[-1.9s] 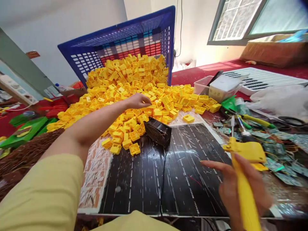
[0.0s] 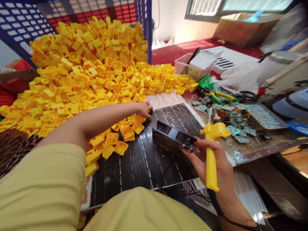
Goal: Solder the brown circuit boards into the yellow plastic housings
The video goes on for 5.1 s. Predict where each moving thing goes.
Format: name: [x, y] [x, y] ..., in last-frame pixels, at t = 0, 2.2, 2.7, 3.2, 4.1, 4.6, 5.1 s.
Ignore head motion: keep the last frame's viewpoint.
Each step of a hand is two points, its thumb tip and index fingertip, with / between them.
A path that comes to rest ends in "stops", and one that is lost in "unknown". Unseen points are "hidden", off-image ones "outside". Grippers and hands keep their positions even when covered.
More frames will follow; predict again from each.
yellow soldering iron: [211, 144] [180, 157] [180, 151] [187, 157] [132, 166] [137, 169] [134, 166]
black square fan: [173, 141] [134, 128] stops
yellow plastic housing: hidden hidden hidden hidden [122, 181] [129, 178] [130, 182]
yellow plastic housing: hidden hidden hidden hidden [112, 172] [118, 175] [113, 180]
right hand: [186, 152]/[196, 144] [165, 166]/[168, 154] [170, 156]/[171, 149] [174, 161]/[175, 151] [122, 189]/[125, 168] [126, 190]/[131, 171] [130, 190]/[126, 176]

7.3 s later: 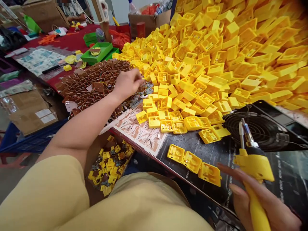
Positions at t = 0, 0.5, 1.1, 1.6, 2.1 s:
yellow soldering iron: hidden [239, 175] [208, 152] [206, 156] [213, 156]
yellow plastic housing: [210, 173] [209, 175] hidden hidden [203, 168]
small brown circuit board: hidden [138, 89] [178, 150] [175, 153] [158, 144]
left hand: [144, 81]/[143, 80] [141, 96]/[141, 95] [169, 157]/[176, 157] [182, 139]/[181, 140] [169, 139]/[168, 140]

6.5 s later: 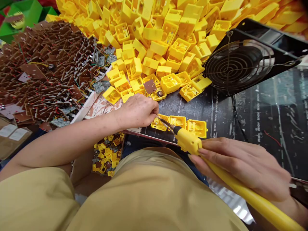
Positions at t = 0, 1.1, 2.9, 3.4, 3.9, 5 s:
yellow soldering iron: [198, 150] [201, 150] [265, 150] [207, 117] [202, 116] [200, 121]
yellow plastic housing: [197, 128] [197, 128] [197, 128] [193, 129] [191, 129] [184, 132]
yellow plastic housing: [177, 123] [177, 123] [177, 123] [177, 123] [176, 121] [166, 126]
small brown circuit board: [150, 87] [150, 87] [150, 87] [150, 87] [146, 105] [146, 102]
left hand: [153, 115]/[153, 115] [152, 114]/[153, 116] [163, 123]/[166, 113] [139, 83]/[142, 80] [140, 103]/[149, 103] [151, 119]/[150, 115]
right hand: [195, 155]/[202, 157] [195, 151]/[204, 135] [242, 162]/[270, 130] [184, 133]/[187, 127] [179, 132]/[181, 123] [172, 133]/[177, 124]

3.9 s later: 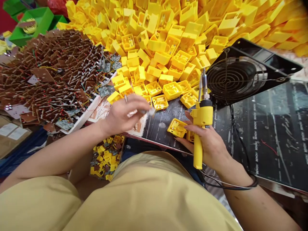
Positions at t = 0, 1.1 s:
yellow plastic housing: [191, 135] [185, 139]
yellow plastic housing: [177, 128] [168, 132]
left hand: [143, 109]/[151, 109] [152, 125]/[151, 120]
right hand: [179, 138]/[181, 129] [173, 139]/[178, 131]

